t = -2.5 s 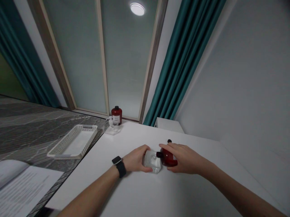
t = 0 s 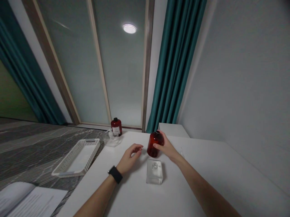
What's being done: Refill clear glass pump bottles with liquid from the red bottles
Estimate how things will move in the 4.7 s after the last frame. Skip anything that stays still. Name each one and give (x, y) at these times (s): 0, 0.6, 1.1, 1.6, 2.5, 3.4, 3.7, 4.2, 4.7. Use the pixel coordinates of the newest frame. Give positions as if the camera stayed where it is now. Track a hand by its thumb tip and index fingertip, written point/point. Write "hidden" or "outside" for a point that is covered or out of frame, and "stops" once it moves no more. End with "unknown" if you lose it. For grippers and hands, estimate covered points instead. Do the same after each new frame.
small black bottle cap: (172, 147) (172, 147) (172, 147) (172, 147) (171, 148) (170, 148) (167, 140) (154, 134) (152, 136)
left hand: (142, 151)/(144, 149) (142, 150)/(145, 144) (146, 147)/(147, 138) (146, 143)/(148, 136) (142, 149)/(144, 142) (143, 149)/(145, 139) (145, 150)/(148, 139) (147, 154)/(150, 141) (146, 149)/(145, 135)
right hand: (154, 144)/(158, 131) (149, 145)/(151, 133) (161, 142)/(155, 137) (166, 146)/(158, 139) (173, 150)/(169, 145) (169, 149)/(168, 148) (167, 141)/(164, 137) (155, 135)/(155, 133) (154, 138)/(152, 136)

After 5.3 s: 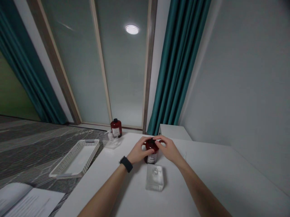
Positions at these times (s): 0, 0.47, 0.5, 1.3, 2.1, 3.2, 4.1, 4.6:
left hand: (154, 150)/(154, 139) (152, 152)/(152, 140) (152, 152)/(151, 140) (152, 152)/(150, 141) (153, 152)/(151, 141) (154, 152)/(150, 142) (154, 151)/(151, 142) (136, 147)/(141, 148)
right hand: (157, 142)/(153, 140) (154, 143)/(152, 142) (154, 143)/(152, 142) (156, 142)/(152, 140) (155, 144)/(149, 139) (155, 144)/(150, 137) (154, 145)/(151, 142) (152, 146)/(150, 141)

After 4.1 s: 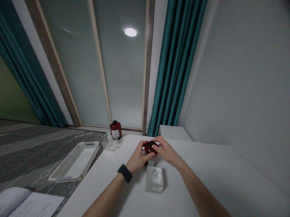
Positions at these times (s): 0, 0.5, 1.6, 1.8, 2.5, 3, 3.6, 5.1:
red bottle with white label: (151, 154) (149, 155) (145, 138) stops
small black bottle cap: (152, 143) (150, 144) (146, 129) stops
clear pump head: (184, 160) (184, 160) (184, 160) (184, 160) (184, 160) (183, 161) (182, 162) (165, 160)
left hand: (154, 153)/(150, 143) (136, 149)/(141, 150) (136, 155)/(140, 154) (136, 155)/(139, 153) (150, 186)/(151, 161) (151, 190)/(153, 167) (149, 186)/(153, 166) (149, 186)/(151, 164)
right hand: (153, 146)/(150, 144) (152, 148)/(150, 143) (146, 132)/(147, 128) (151, 129)/(149, 127) (163, 159)/(157, 160) (176, 163)/(171, 159) (183, 167)/(178, 159) (168, 157)/(160, 157)

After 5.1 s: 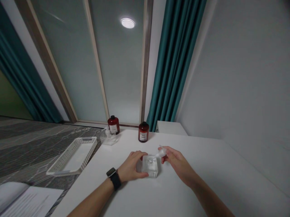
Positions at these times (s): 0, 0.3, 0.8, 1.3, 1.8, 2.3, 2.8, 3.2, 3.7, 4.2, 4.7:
clear pump head: (162, 152) (151, 155) (150, 156) (150, 158) stops
right hand: (165, 149)/(157, 149) (152, 152)/(148, 155) (152, 157)/(148, 151) (152, 163)/(150, 152) (152, 163)/(149, 155) (152, 164)/(151, 150) (151, 162)/(151, 150) (152, 163)/(151, 150) (152, 166)/(153, 147) stops

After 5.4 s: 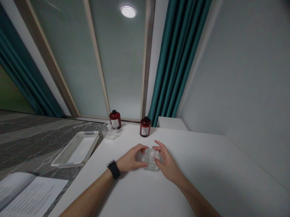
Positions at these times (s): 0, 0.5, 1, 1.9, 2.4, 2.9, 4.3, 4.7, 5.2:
left hand: (148, 166)/(149, 149) (148, 165)/(150, 149) (149, 165)/(150, 150) (150, 166)/(150, 150) (150, 165)/(150, 150) (149, 166)/(148, 151) (146, 163)/(147, 149) (137, 145)/(138, 144) (137, 149)/(139, 147)
right hand: (155, 159)/(155, 142) (154, 158)/(154, 142) (153, 156)/(154, 143) (153, 156)/(154, 141) (154, 157)/(155, 140) (154, 158)/(151, 149) (154, 166)/(152, 146) (152, 163)/(152, 145) (152, 164)/(150, 147)

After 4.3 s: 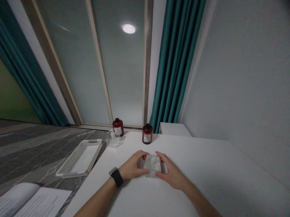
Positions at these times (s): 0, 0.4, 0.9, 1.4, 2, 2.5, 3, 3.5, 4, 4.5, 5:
clear square glass bottle: (153, 166) (152, 165) (151, 165) (158, 151) (159, 140) stops
clear pump head: (154, 159) (152, 159) (152, 159) (159, 145) (160, 134) stops
red bottle with white label: (118, 128) (118, 128) (118, 128) (118, 128) (118, 128) (118, 128) (118, 128) (118, 127) (121, 128) (138, 149) (154, 161)
clear glass pump bottle: (115, 140) (115, 140) (115, 140) (115, 140) (115, 140) (115, 140) (115, 140) (114, 139) (114, 140) (122, 143) (135, 145)
left hand: (149, 171)/(150, 156) (140, 153)/(141, 151) (140, 157)/(142, 154) (141, 159)/(144, 156) (141, 158)/(144, 156) (126, 145)/(127, 149) (111, 142)/(106, 138) (116, 142)/(109, 136) (115, 144)/(110, 137) (121, 147)/(116, 139) (135, 151)/(129, 141)
right hand: (158, 174)/(155, 153) (156, 172)/(155, 153) (156, 172)/(153, 155) (161, 154)/(160, 143) (162, 143)/(163, 134) (149, 159)/(143, 156) (130, 143)/(126, 140) (117, 128)/(122, 119) (119, 128)/(123, 118) (139, 149)/(141, 137) (161, 166)/(157, 149)

